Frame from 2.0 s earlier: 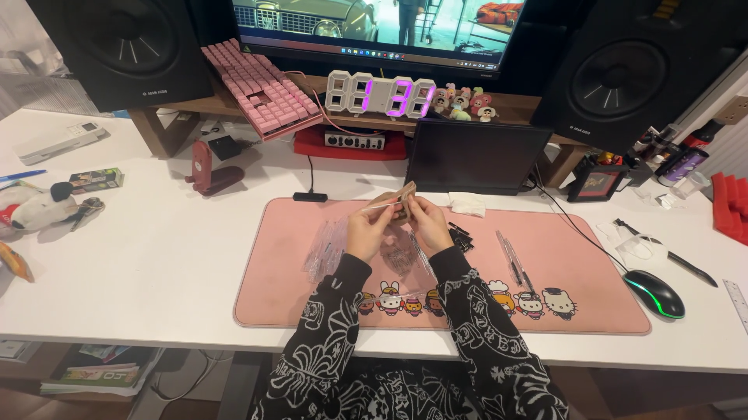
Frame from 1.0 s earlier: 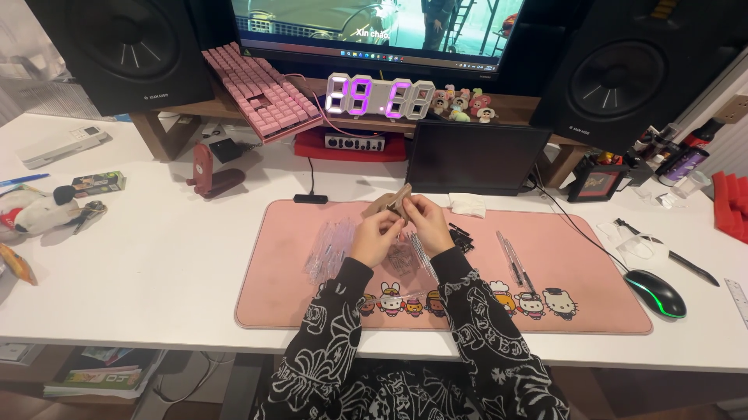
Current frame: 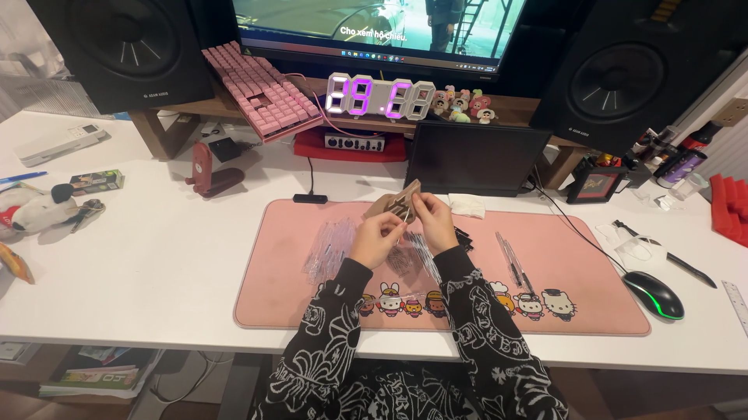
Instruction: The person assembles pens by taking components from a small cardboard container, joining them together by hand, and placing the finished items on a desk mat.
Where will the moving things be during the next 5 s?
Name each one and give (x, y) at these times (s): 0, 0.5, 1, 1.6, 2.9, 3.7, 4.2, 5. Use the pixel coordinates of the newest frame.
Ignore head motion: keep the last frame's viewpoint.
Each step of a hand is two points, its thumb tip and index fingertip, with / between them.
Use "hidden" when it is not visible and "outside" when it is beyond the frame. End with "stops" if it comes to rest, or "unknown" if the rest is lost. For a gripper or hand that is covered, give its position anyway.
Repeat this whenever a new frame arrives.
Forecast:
thin white ink refill: (401, 222) (400, 215) (395, 203) (400, 216) (360, 201) (398, 220) (391, 213) (397, 219)
left hand: (405, 227)/(408, 229) (400, 222)/(402, 225) (396, 217)/(400, 220) (398, 224)/(400, 225) (366, 198)/(372, 197) (398, 220)/(400, 223) (388, 219)/(390, 222) (390, 220)/(391, 225)
right hand: (413, 195)/(408, 197) (419, 189)/(413, 193) (399, 202)/(396, 202) (410, 198)/(406, 199) (407, 199)/(404, 198) (405, 199)/(401, 200) (410, 196)/(408, 194) (394, 224)/(386, 216)

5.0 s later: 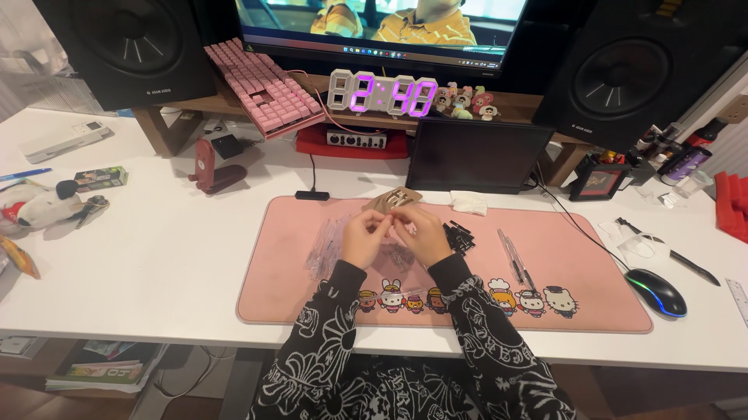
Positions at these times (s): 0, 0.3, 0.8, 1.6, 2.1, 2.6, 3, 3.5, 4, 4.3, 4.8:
thin white ink refill: (398, 217) (400, 219) (433, 199) (441, 195) (432, 199) (429, 199) (428, 198) (418, 206) (411, 216) stops
clear plastic pen barrel: hidden hidden hidden (413, 277) (390, 247) (389, 253) (389, 253) (389, 252) (394, 246) stops
left hand: (391, 218)/(392, 222) (402, 223)/(403, 228) (424, 292)/(416, 279) (431, 273)/(426, 270) (394, 214)/(403, 218) (404, 220)/(410, 228) (404, 220)/(410, 227) (402, 220)/(410, 225) (402, 219)/(409, 226) (408, 224)/(412, 231) (408, 225)/(413, 232)
right hand: (395, 222)/(388, 214) (408, 216)/(403, 203) (435, 196)/(432, 200) (444, 194)/(448, 179) (439, 196)/(458, 171) (434, 198)/(452, 172) (432, 200)/(450, 173) (423, 204)/(435, 179) (422, 205)/(426, 185) (427, 202)/(426, 189) (427, 202)/(426, 191)

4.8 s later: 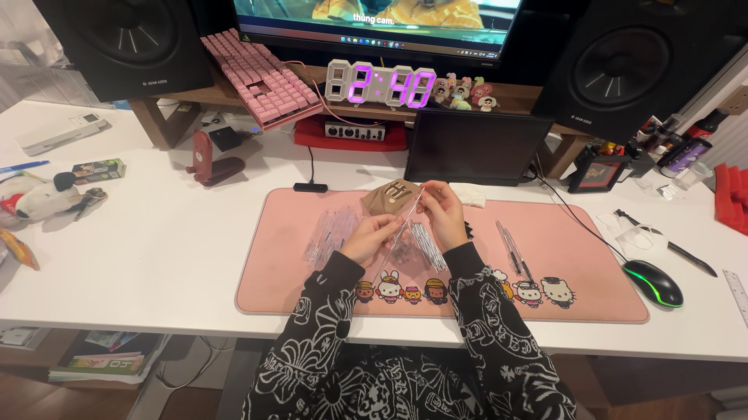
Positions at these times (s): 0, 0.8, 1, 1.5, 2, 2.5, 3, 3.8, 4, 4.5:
thin white ink refill: (408, 212) (394, 234) (391, 237) (388, 238) (389, 234) hidden hidden hidden hidden hidden
clear plastic pen barrel: (394, 237) (390, 241) (389, 243) (386, 244) (387, 240) (391, 249) (413, 294) (396, 289) stops
small black pen part: hidden hidden hidden hidden hidden hidden (472, 216) (436, 197) (390, 183) (368, 186)
left hand: (404, 218)/(409, 224) (397, 212)/(403, 216) (397, 211)/(403, 216) (392, 206)/(398, 211) (391, 207)/(397, 212) (397, 223)/(400, 221) (423, 288)/(416, 282) (412, 232)/(412, 225) (404, 191)/(402, 187) (367, 188)/(380, 194)
right hand: (424, 194)/(422, 184) (405, 205)/(402, 200) (403, 208)/(399, 202) (396, 213)/(392, 203) (397, 215)/(395, 194) (421, 207)/(414, 193) (468, 219)/(470, 219) (437, 199)/(438, 195) (396, 196)/(395, 187) (402, 182)/(416, 183)

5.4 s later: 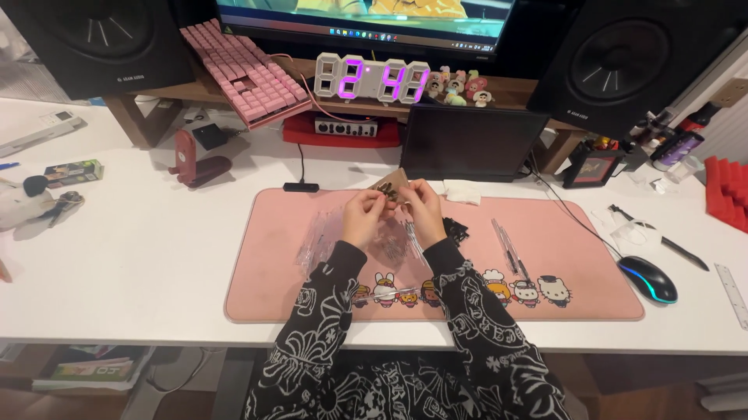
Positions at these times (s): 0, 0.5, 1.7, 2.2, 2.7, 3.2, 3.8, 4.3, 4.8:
right hand: (400, 187)/(406, 194) (396, 199)/(395, 177) (382, 196)/(381, 193) (390, 190)/(385, 187) (386, 195)/(379, 190) (388, 194)/(380, 191) (398, 185)/(393, 184) (395, 191)/(390, 195) (390, 192)/(386, 195)

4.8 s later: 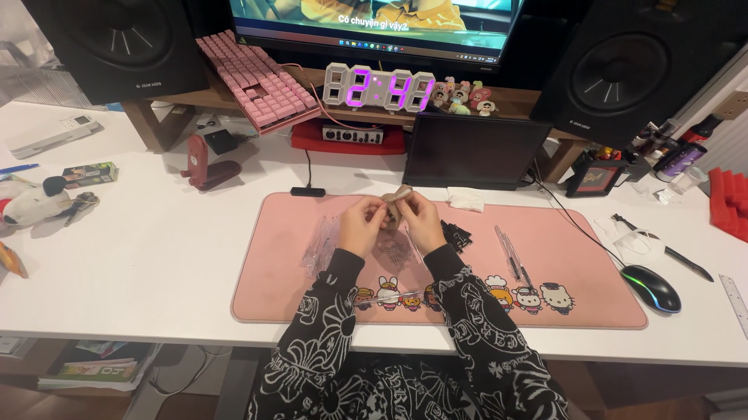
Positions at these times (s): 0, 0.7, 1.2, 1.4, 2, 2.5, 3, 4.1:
left hand: (384, 208)/(387, 205) (385, 209)/(388, 204) (380, 202)/(382, 200) (378, 199)/(377, 192) (374, 193)/(373, 186) (387, 211)/(384, 202) (381, 201)/(389, 214) (382, 204)/(386, 215)

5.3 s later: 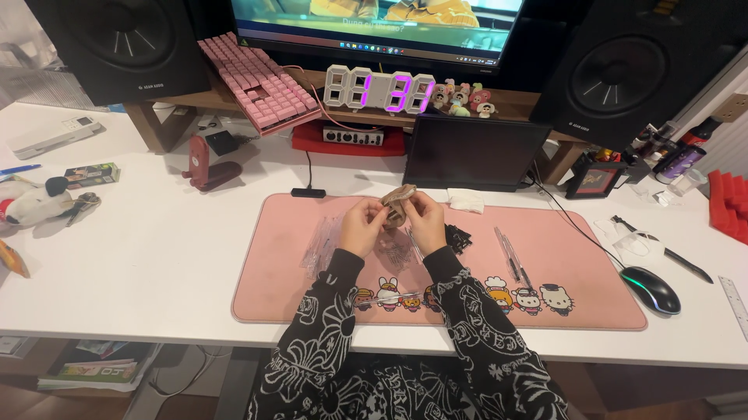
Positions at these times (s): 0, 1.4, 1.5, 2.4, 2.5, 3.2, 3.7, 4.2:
left hand: (387, 210)/(384, 210) (387, 207)/(386, 209) (388, 208)/(384, 208) (388, 208)/(385, 207) (389, 209)/(386, 207) (381, 202)/(384, 206) (367, 195)/(375, 204) (384, 206)/(383, 203)
right hand: (402, 198)/(398, 192) (402, 198)/(399, 194) (402, 199)/(398, 194) (401, 199)/(398, 194) (403, 198)/(400, 194) (402, 197)/(398, 194) (414, 189)/(408, 184) (409, 191)/(403, 182)

